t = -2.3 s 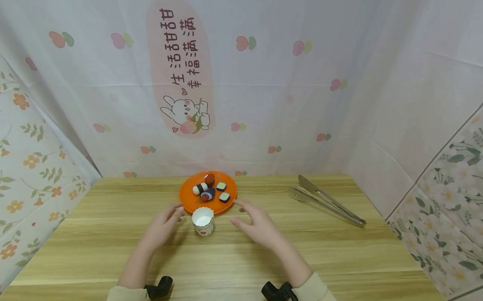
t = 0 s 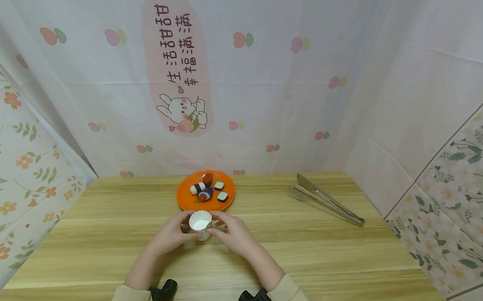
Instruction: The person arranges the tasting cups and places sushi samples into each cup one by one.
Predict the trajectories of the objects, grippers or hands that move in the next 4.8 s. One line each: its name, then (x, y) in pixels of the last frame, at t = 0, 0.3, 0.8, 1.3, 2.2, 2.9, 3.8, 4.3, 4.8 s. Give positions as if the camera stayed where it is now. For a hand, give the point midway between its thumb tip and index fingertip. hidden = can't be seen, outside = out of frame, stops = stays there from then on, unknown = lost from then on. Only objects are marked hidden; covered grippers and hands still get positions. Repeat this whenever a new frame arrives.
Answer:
stack of white paper cups: (201, 226) (201, 225) (203, 225) (208, 227) (218, 231) stops
green paper cup: hidden hidden hidden hidden (218, 225) (219, 223) (236, 204) (242, 207) (243, 212)
left hand: (203, 227) (205, 226) (207, 225) (211, 227) (221, 230) stops
right hand: (210, 222) (209, 223) (210, 225) (216, 228) (226, 230) (228, 226) (245, 209) (250, 210) (250, 215)

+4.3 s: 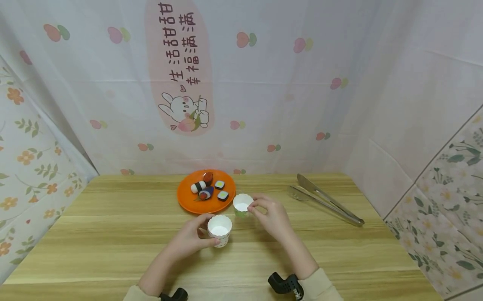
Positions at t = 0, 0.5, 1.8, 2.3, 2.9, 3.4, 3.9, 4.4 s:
right hand: (251, 210) (251, 214) (250, 212) (245, 211) (238, 225) (235, 236) (235, 241) (236, 241)

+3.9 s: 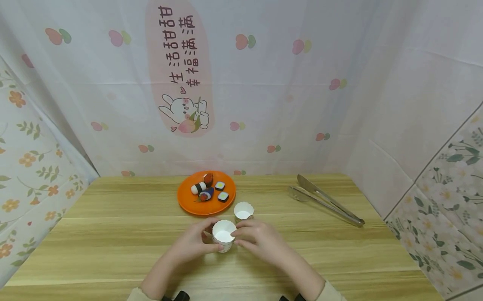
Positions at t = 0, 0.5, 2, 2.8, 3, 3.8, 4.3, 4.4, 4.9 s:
white patterned paper cup: hidden (225, 233) (229, 226) (244, 212) (250, 208) (265, 201) (268, 204) (268, 204) (267, 208)
right hand: (235, 241) (237, 242) (242, 233) (256, 219) (261, 216) (275, 208) (277, 210) (277, 210) (276, 213)

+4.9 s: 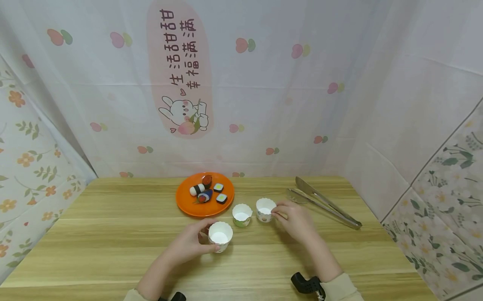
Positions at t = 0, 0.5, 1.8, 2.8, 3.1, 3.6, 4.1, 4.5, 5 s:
right hand: (275, 215) (274, 218) (274, 216) (265, 215) (257, 220) (248, 230) (239, 241) stops

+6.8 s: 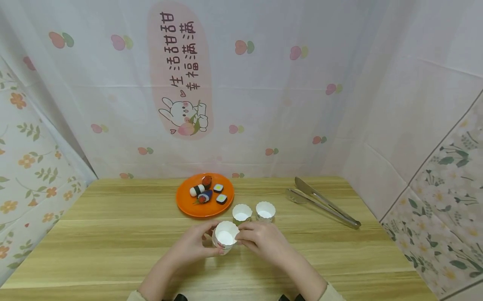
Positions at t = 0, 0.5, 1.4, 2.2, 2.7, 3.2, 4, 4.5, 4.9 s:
red-patterned paper cup: (227, 234) (229, 231) (249, 212) (268, 203) (278, 199) (285, 199) (287, 203) (287, 208) (285, 212)
right hand: (239, 243) (242, 238) (262, 220) (280, 210) (289, 207) (294, 207) (297, 209) (296, 213) (294, 217)

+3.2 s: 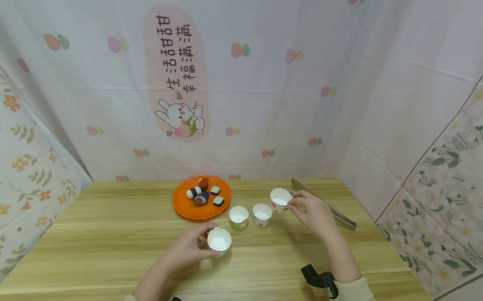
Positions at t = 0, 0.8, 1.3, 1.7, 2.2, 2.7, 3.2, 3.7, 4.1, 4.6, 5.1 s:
red-patterned paper cup: (281, 200) (283, 204) (283, 209) (282, 213) stops
right hand: (291, 208) (293, 210) (292, 214) (291, 218) (290, 221) (290, 220) (292, 216) (288, 209) (277, 212) (264, 219) (251, 231)

